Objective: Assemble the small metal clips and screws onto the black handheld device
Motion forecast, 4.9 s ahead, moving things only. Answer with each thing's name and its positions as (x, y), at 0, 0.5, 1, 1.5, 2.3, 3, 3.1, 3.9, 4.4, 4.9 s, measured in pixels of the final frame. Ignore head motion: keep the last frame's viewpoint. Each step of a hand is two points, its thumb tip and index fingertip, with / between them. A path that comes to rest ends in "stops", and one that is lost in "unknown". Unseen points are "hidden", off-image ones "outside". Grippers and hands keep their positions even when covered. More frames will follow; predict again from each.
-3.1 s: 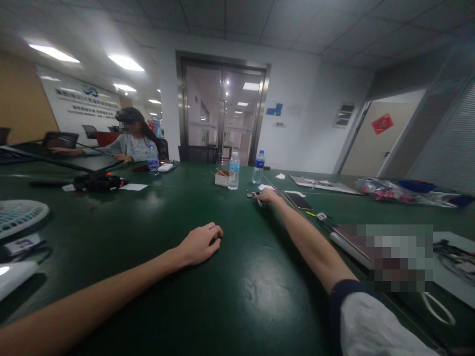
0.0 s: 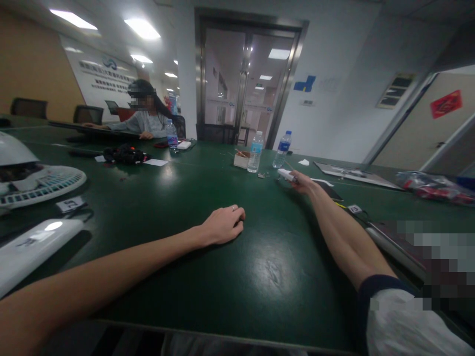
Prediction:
black and white handheld device: (286, 176) (283, 178) (284, 177) (274, 195) (246, 250) (244, 240) (245, 239) (245, 240) (245, 239) (237, 239)
left hand: (243, 223)/(243, 221) (243, 223)/(244, 221) (243, 223)/(243, 221) (244, 219)/(243, 211) (256, 225)/(260, 226) (256, 227)/(260, 228) (256, 227)/(260, 228) (255, 226)/(259, 228) (255, 225)/(257, 228) (254, 215)/(253, 215)
right hand: (290, 174)/(289, 176) (284, 183)/(288, 177) (286, 182)/(286, 177) unknown

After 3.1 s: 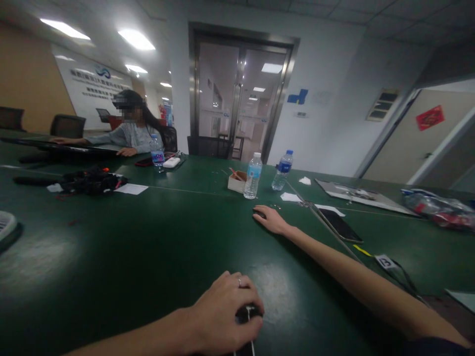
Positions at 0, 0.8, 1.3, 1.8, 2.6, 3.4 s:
black and white handheld device: (244, 341) (244, 345) (244, 342) (234, 342) (233, 324) (234, 325)
left hand: (262, 325)/(266, 320) (260, 323)/(265, 320) (259, 319)/(263, 317) (257, 297)/(255, 286) (253, 300)/(246, 283) (252, 298)/(245, 281)
right hand: (254, 216)/(251, 211) (265, 211)/(262, 207) (258, 198)/(258, 200) (272, 229)/(273, 229) outside outside

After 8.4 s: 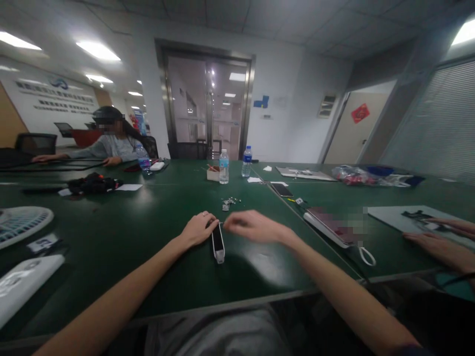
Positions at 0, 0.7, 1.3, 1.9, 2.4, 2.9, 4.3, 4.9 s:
small metal clips and screws: (234, 200) (235, 210) (235, 217) (235, 218) (235, 220) hidden hidden (233, 218)

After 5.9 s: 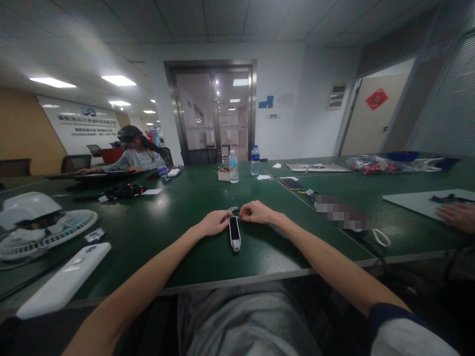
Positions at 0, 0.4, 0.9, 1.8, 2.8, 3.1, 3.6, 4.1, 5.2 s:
right hand: (245, 219)/(241, 218) (242, 219)/(240, 218) (240, 217)/(239, 216) (242, 217)/(237, 217) (243, 218)/(240, 217) (241, 218)/(239, 216) (238, 215)/(236, 213) (252, 207)/(250, 209) (253, 207)/(254, 208)

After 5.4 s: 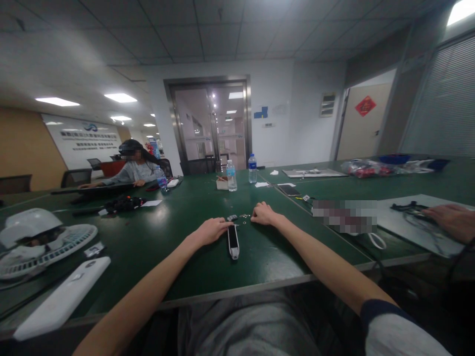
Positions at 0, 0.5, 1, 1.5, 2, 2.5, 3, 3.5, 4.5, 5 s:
right hand: (252, 219)/(254, 219) (252, 217)/(253, 216) (247, 219)/(244, 218) (246, 224)/(244, 223) (246, 216)/(244, 215) (244, 217)/(241, 217) (243, 216)/(244, 217) (247, 211)/(247, 211) (251, 216)/(245, 216) (251, 214)/(246, 213)

